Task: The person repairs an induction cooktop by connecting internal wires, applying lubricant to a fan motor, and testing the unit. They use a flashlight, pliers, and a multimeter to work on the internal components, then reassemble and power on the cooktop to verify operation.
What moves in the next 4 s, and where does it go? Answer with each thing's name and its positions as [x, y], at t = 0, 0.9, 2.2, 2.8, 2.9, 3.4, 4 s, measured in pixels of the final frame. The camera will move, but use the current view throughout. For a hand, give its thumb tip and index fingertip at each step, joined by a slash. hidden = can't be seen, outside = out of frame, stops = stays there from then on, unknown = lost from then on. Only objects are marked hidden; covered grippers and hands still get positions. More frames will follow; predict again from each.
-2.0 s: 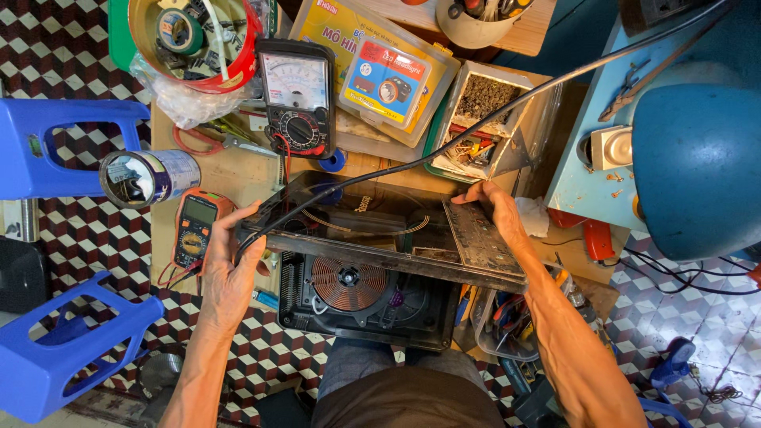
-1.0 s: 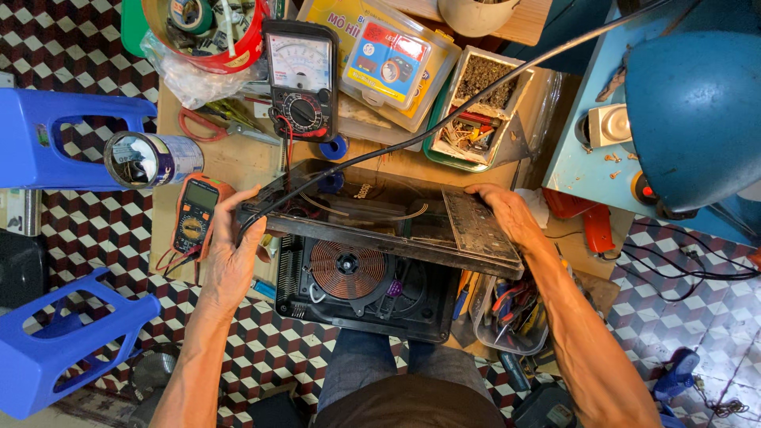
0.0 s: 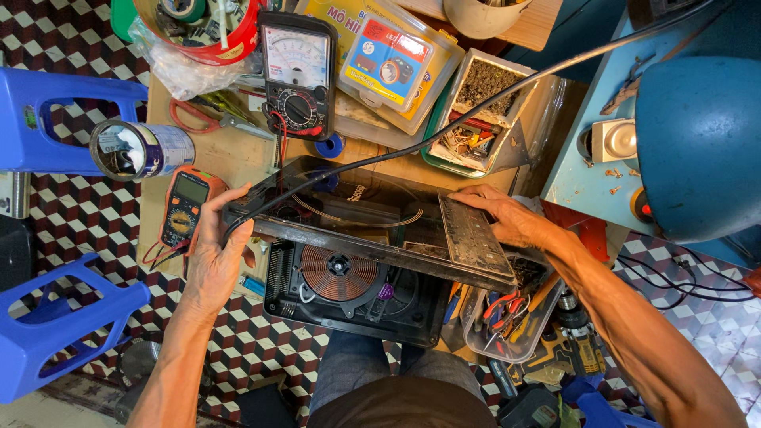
black glass cooktop cover with control panel: [375, 220] [372, 220] [383, 215] [383, 243] [386, 244] [379, 258] [372, 262]
black power cord: [426, 144] [426, 141] [380, 133] [364, 149] [371, 153] [403, 196] [413, 196]
left hand: [250, 221]/[243, 191] [248, 218]/[243, 189] [248, 169]/[247, 186] [263, 222]/[255, 212] [274, 238]/[260, 221] [293, 288]/[282, 269] [293, 294]/[280, 271]
right hand: [467, 239]/[450, 198] [467, 236]/[451, 198] [472, 184]/[490, 196] [495, 201]/[492, 205] [497, 200]/[493, 202] [484, 220]/[496, 197] [469, 241]/[486, 214]

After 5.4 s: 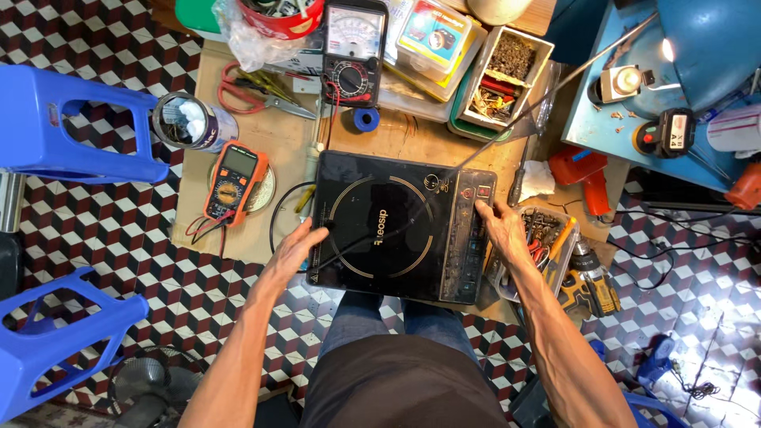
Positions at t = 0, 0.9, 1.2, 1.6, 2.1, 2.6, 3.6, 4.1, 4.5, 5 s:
left hand: [323, 231]/[308, 219] [324, 230]/[311, 216] [325, 228]/[311, 215] [326, 229]/[312, 214] [327, 229]/[309, 215] [327, 222]/[317, 210] [317, 329]/[319, 324] [336, 331]/[346, 342] [359, 331]/[362, 329] [360, 334]/[363, 329]
right hand: [480, 203]/[483, 199] [468, 198]/[479, 201] [468, 199]/[474, 195] [467, 199]/[480, 194] [468, 197]/[481, 193] [472, 255]/[486, 238] [465, 262]/[465, 250] [468, 268]/[468, 256] [475, 263]/[472, 249] [477, 257]/[475, 246]

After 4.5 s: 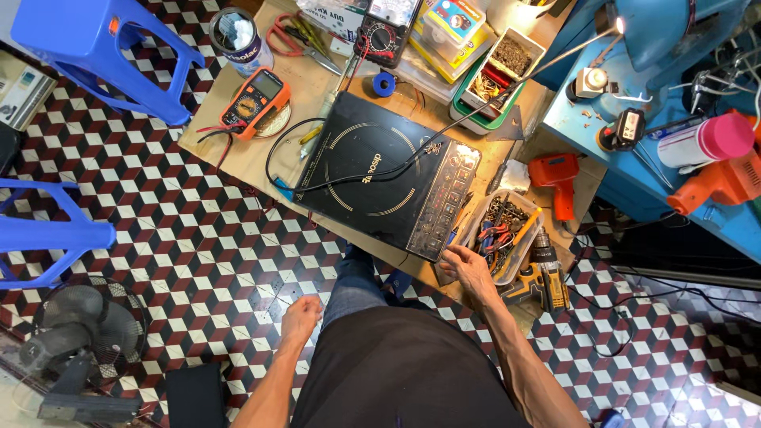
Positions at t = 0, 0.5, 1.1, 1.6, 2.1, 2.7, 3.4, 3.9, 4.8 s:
black glass cooktop cover with control panel: [386, 175] [386, 175] [386, 175] [386, 175] [392, 184] [387, 136] [393, 179] [391, 199] [381, 202]
black power cord: [434, 138] [434, 138] [434, 138] [434, 138] [434, 138] [424, 116] [441, 141] [444, 154] [444, 154]
left hand: [318, 297]/[321, 299] [318, 300]/[322, 299] [317, 152]/[313, 152] [333, 174]/[326, 173] [323, 168]/[313, 171] [315, 100]/[301, 104] [325, 143]/[320, 143] [325, 164]/[316, 164] [318, 163]/[308, 166]
right hand: [445, 250]/[446, 244] [449, 246]/[449, 241] [464, 205]/[471, 205] [475, 233]/[479, 236] [477, 226]/[480, 229] [483, 144]/[484, 159] [470, 197]/[473, 193] [454, 219]/[465, 215] [437, 218]/[454, 224]

